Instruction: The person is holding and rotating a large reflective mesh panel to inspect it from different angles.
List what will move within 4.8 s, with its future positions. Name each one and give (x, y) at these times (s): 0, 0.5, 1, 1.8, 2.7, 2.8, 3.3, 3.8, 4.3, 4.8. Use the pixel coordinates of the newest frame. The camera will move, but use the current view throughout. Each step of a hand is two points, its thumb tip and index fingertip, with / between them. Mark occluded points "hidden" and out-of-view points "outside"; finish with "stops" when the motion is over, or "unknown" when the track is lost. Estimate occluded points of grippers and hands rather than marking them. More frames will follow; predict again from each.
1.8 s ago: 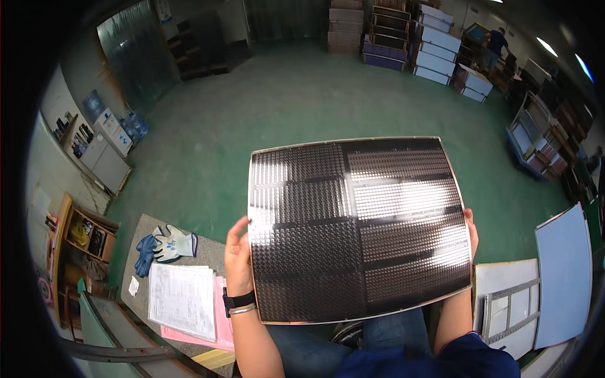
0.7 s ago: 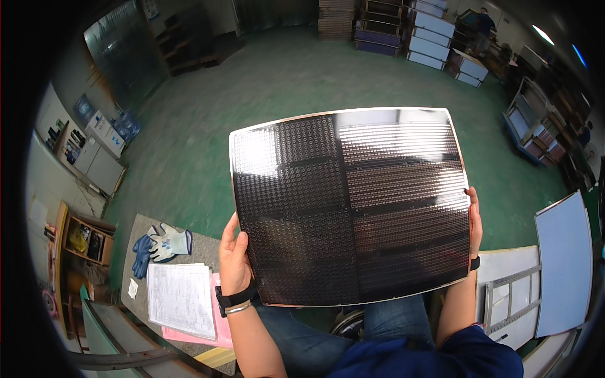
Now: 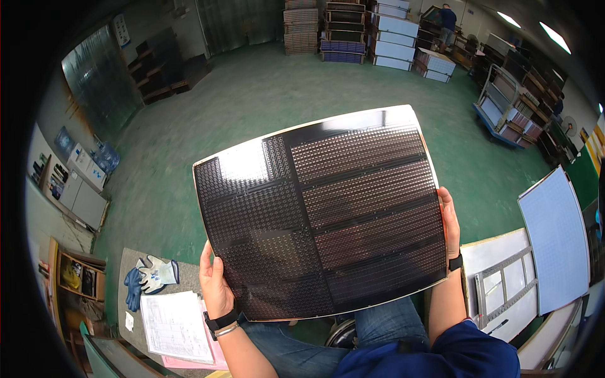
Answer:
large black and copper grid panel: (308, 215) (304, 215) (328, 233) (326, 234) (321, 236) (319, 237) (313, 242) (266, 178) (254, 188) (270, 208)
left hand: (218, 257)/(213, 239) (208, 260)/(206, 251) (221, 257)/(218, 247) (229, 257)/(225, 240) (219, 256)/(217, 241) (214, 257)/(214, 242) (200, 257)/(201, 238) (202, 261)/(212, 237) (206, 259)/(200, 240) (204, 251)/(206, 236)
right hand: (448, 204)/(438, 188) (431, 207)/(428, 189) (443, 201)/(434, 192) (437, 200)/(423, 192) (429, 203)/(415, 191) (430, 202)/(419, 189) (426, 209)/(407, 200) (369, 225)/(369, 203) (407, 207)/(391, 198) (392, 220)/(380, 215)

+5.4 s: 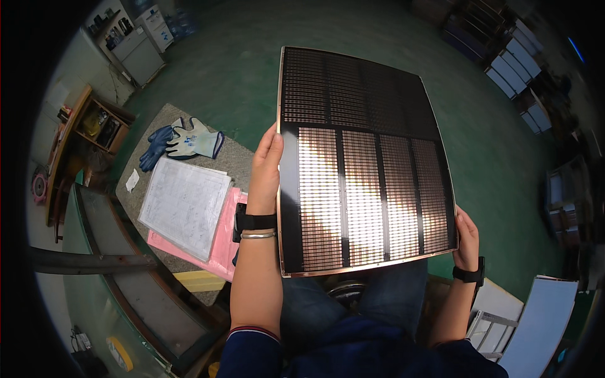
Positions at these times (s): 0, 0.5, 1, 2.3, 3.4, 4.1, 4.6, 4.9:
large black and copper grid panel: (372, 133) (372, 128) (366, 128) (413, 184) (406, 189) (412, 192) (406, 142) (413, 162)
left hand: (277, 135)/(284, 122) (263, 133)/(274, 121) (262, 133)/(275, 120) (311, 156)/(316, 146) (300, 155)/(306, 138) (305, 154)/(304, 128) (302, 156)/(302, 147) (309, 155)/(311, 143)

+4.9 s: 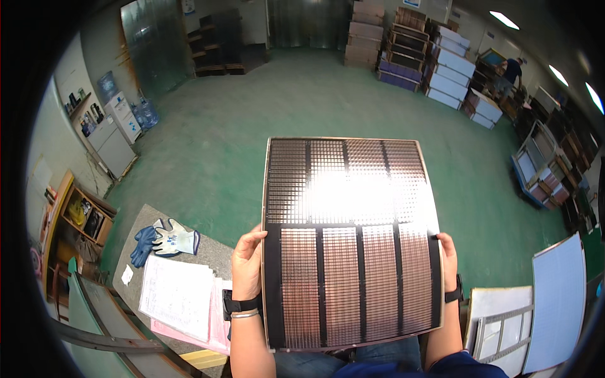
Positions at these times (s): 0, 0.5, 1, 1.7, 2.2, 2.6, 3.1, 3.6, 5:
large black and copper grid panel: (354, 224) (356, 222) (357, 222) (355, 223) (357, 227) (385, 184) (367, 182) (356, 204) (356, 231)
left hand: (265, 243)/(265, 233) (269, 244)/(269, 227) (269, 244)/(270, 229) (267, 245)/(266, 232) (268, 248)/(269, 234) (235, 250)/(265, 237) (277, 254)/(269, 228) (255, 234)/(257, 221) (252, 238)/(255, 229)
right hand: (435, 245)/(435, 237) (435, 243)/(431, 227) (439, 242)/(437, 225) (440, 245)/(438, 229) (438, 241)/(431, 226) (435, 236)/(430, 223) (435, 234)/(427, 223) (458, 232)/(450, 221) (448, 235)/(438, 227)

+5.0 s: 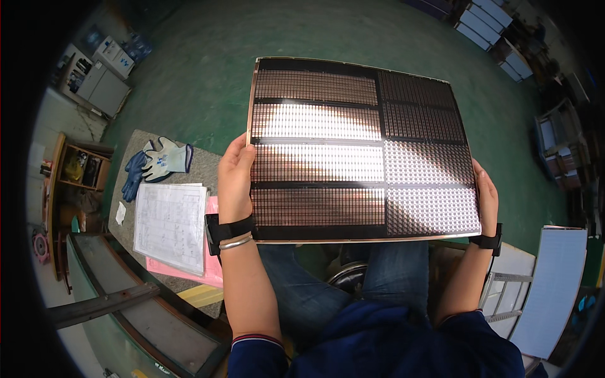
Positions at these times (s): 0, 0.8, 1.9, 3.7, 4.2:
large black and copper grid panel: (384, 141) (381, 141) (397, 119) (427, 4) outside
left hand: (251, 145)/(256, 133) (253, 147)/(256, 133) (227, 141)/(229, 123) (257, 147)/(267, 139) (258, 143)/(268, 134)
right hand: (482, 170)/(471, 158) (479, 169)/(470, 158) (502, 171)/(489, 153) (513, 189)/(523, 169) (514, 187)/(529, 170)

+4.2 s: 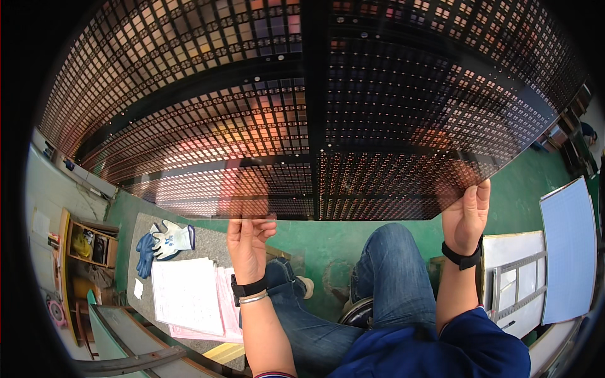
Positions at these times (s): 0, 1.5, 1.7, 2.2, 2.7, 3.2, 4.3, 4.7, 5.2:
large black and copper grid panel: (317, 52) (282, 53) (275, 50) (282, 56) (334, 131) (312, 146) (376, 138) (419, 98) (426, 99)
left hand: (243, 220)/(250, 211) (243, 219)/(249, 214) (242, 220)/(248, 214) (239, 222)/(243, 218) (252, 222)/(241, 196) (250, 221)/(239, 197) (243, 220)/(249, 197) (246, 233)/(244, 196) (237, 240)/(237, 193)
right hand: (469, 191)/(478, 169) (467, 192)/(467, 172) (466, 195)/(469, 173) (460, 192)/(463, 168) (400, 207)/(397, 186) (428, 188)/(413, 175) (470, 173)/(470, 161) (501, 168)/(504, 154) (507, 171)/(513, 160)

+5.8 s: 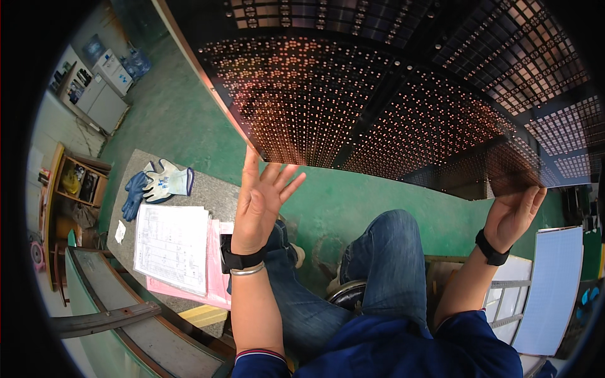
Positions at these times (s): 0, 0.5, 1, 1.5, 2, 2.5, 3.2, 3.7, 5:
large black and copper grid panel: (454, 76) (462, 77) (460, 77) (467, 79) (486, 44) hidden hidden hidden hidden
left hand: (254, 192)/(256, 141) (254, 191)/(259, 139) (254, 193)/(263, 138) (259, 194)/(267, 140) (254, 178)/(260, 130) (269, 176)/(278, 150) (277, 171)/(285, 150) (280, 170)/(287, 153) (283, 178)/(290, 159)
right hand: (533, 194)/(543, 185) (532, 193)/(539, 183) (529, 186)/(534, 174) (529, 188)/(535, 177) (543, 182)/(548, 172) unknown

